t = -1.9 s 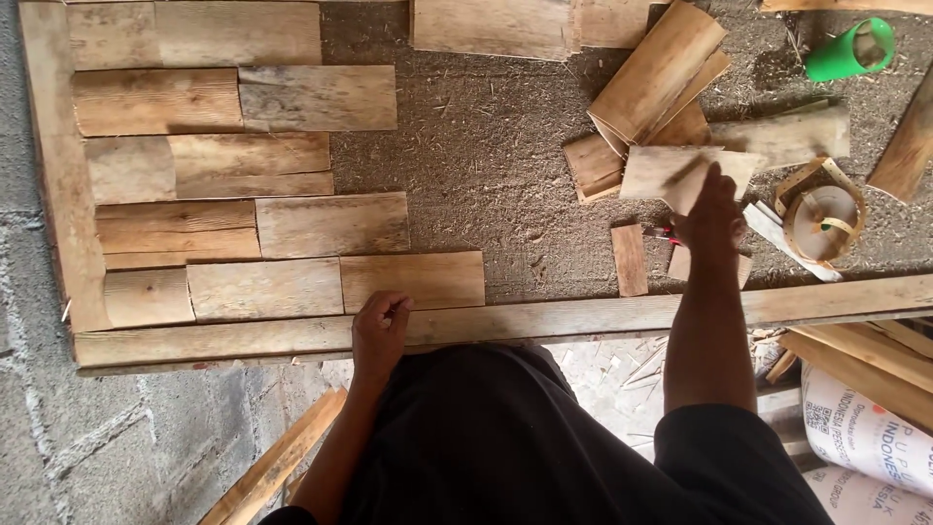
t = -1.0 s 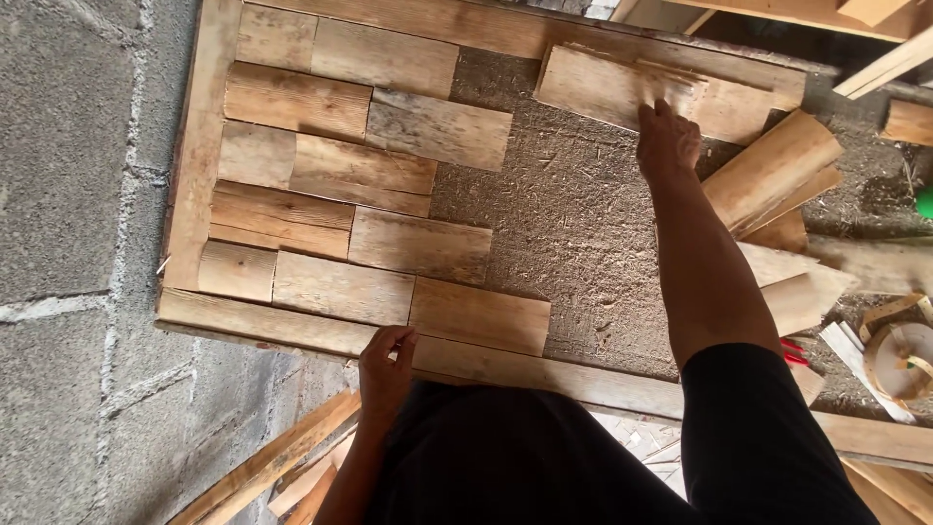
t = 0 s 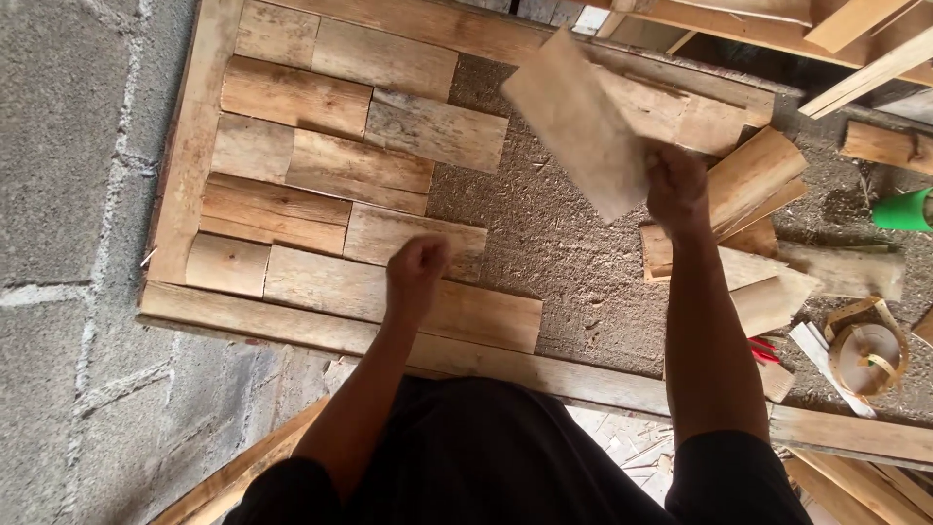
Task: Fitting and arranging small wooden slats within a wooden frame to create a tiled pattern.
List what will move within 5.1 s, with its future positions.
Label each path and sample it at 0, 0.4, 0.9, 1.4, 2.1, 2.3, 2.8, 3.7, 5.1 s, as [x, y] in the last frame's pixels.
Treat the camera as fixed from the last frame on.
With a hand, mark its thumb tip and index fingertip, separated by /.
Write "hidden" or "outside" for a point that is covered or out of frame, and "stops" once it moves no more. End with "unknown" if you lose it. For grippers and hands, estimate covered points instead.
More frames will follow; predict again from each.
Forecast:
pale smooth wooden slat: [577, 125] [507, 230] [511, 209] [504, 197] [500, 193] [500, 192] [500, 191] [501, 192] [487, 193]
left hand: [446, 249]/[443, 243] [442, 227]/[439, 213] [428, 216]/[428, 206] [421, 221]/[424, 204] [425, 219]/[427, 204] [427, 216]/[428, 204] [424, 222]/[427, 202] [425, 220]/[430, 203] [392, 249]/[372, 224]
right hand: [659, 158]/[646, 140] [576, 227]/[568, 210] [575, 238]/[577, 231] [570, 221]/[571, 215] [563, 220]/[568, 213] [561, 218]/[571, 211] [561, 216]/[569, 206] [568, 216]/[571, 212] [489, 257]/[495, 258]

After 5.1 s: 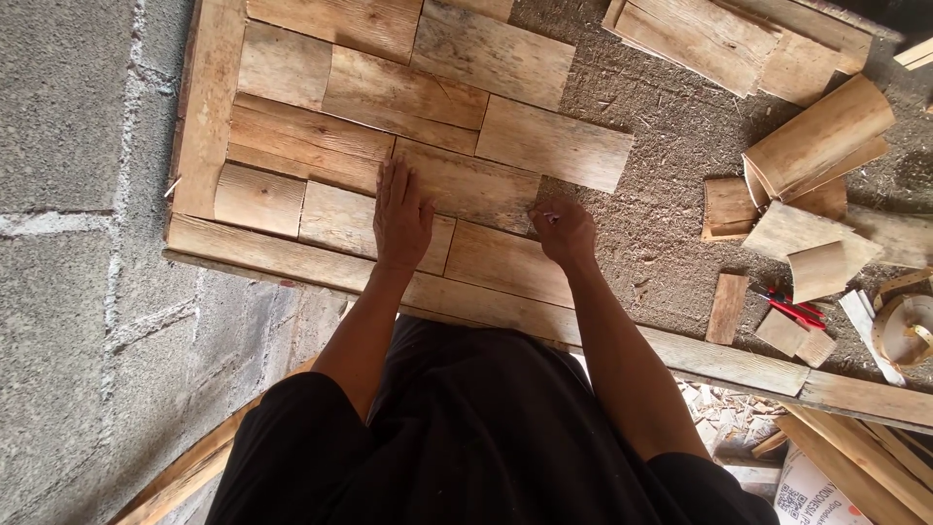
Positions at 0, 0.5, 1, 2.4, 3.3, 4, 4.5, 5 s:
stack of thin wooden slats: [722, 44] [722, 44] [722, 44] [722, 44] [721, 43] [771, 27] [714, 291] [693, 289]
golden brown wooden slat: [695, 38] [695, 38] [695, 38] [695, 38] [694, 28] [741, 3] [701, 266] [702, 247]
left hand: [432, 196]/[412, 167] [427, 196]/[406, 166] [304, 134]/[223, 119] [443, 291]/[404, 263] [443, 288]/[403, 260] [476, 267]/[450, 236] [538, 256]/[534, 227] [578, 260]/[570, 227]
right hand: [533, 212]/[537, 214] [532, 213]/[537, 212] [527, 214]/[532, 215] [659, 92]/[701, 1] [688, 98]/[719, 9] [742, 55]/outside [677, 309]/[724, 251] [669, 295]/[726, 239]

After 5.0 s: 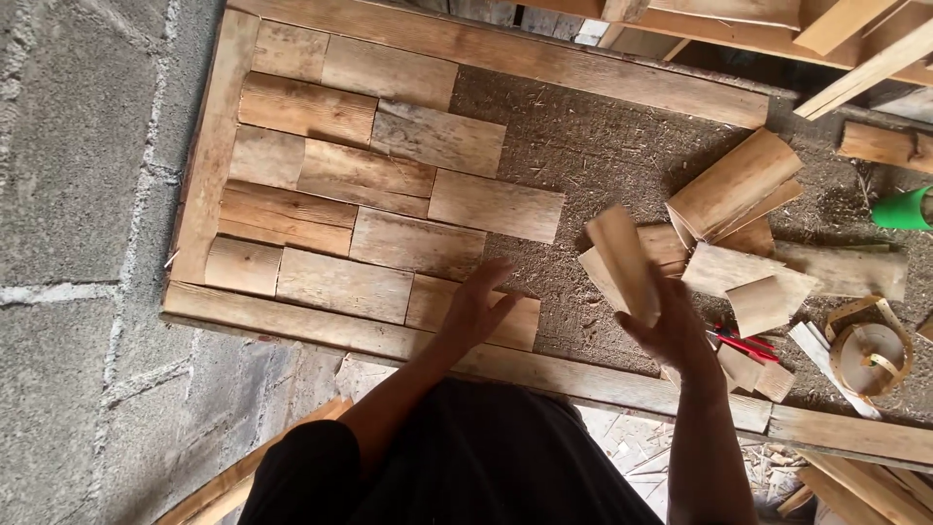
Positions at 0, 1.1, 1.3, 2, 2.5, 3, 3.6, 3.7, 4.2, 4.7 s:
stack of thin wooden slats: [641, 314] [589, 258] stops
golden brown wooden slat: [630, 271] [523, 175] [524, 158] [519, 99] [507, 90] stops
left hand: [519, 295]/[510, 265] [470, 192]/[464, 195] [457, 173]/[457, 176] [448, 140]/[432, 104] [449, 136]/[431, 102] [451, 138]/[436, 104] [450, 138]/[437, 103] [451, 138]/[438, 102] [452, 137]/[438, 103] [465, 149]/[459, 122]
right hand: [617, 322]/[663, 262] [578, 210]/[591, 189] [580, 188]/[593, 166] [572, 118]/[584, 101] [564, 111]/[577, 98] [563, 110]/[569, 101] [557, 122]/[578, 103] [556, 120]/[578, 102] [554, 132]/[586, 99] [604, 179]/[626, 157]

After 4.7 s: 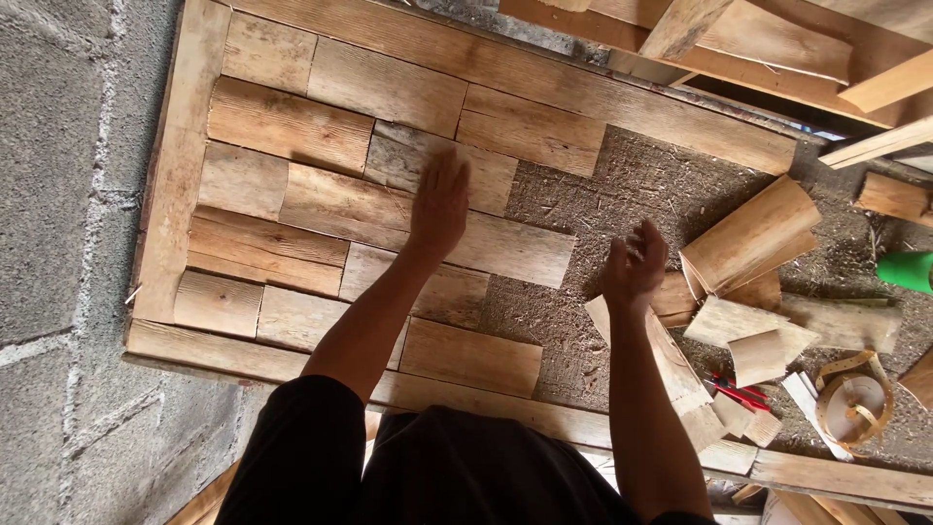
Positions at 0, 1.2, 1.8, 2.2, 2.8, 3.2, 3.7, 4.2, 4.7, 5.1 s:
pale slat with reddish streak: [659, 353] [632, 307] [612, 213] [577, 209] [571, 200] stops
left hand: [471, 189]/[466, 160] [487, 226]/[489, 204] [487, 226]/[488, 205] [482, 227]/[495, 193] [482, 230]/[506, 199] [488, 226]/[501, 198] [479, 228]/[502, 197] [478, 230]/[503, 197] [483, 228]/[503, 198] [491, 226]/[497, 195]
right hand: [617, 240]/[644, 220] [618, 365]/[666, 312] [637, 234]/[636, 235] [605, 193]/[602, 190] [588, 181]/[592, 180] [610, 184]/[616, 178] [627, 221]/[646, 210] stops

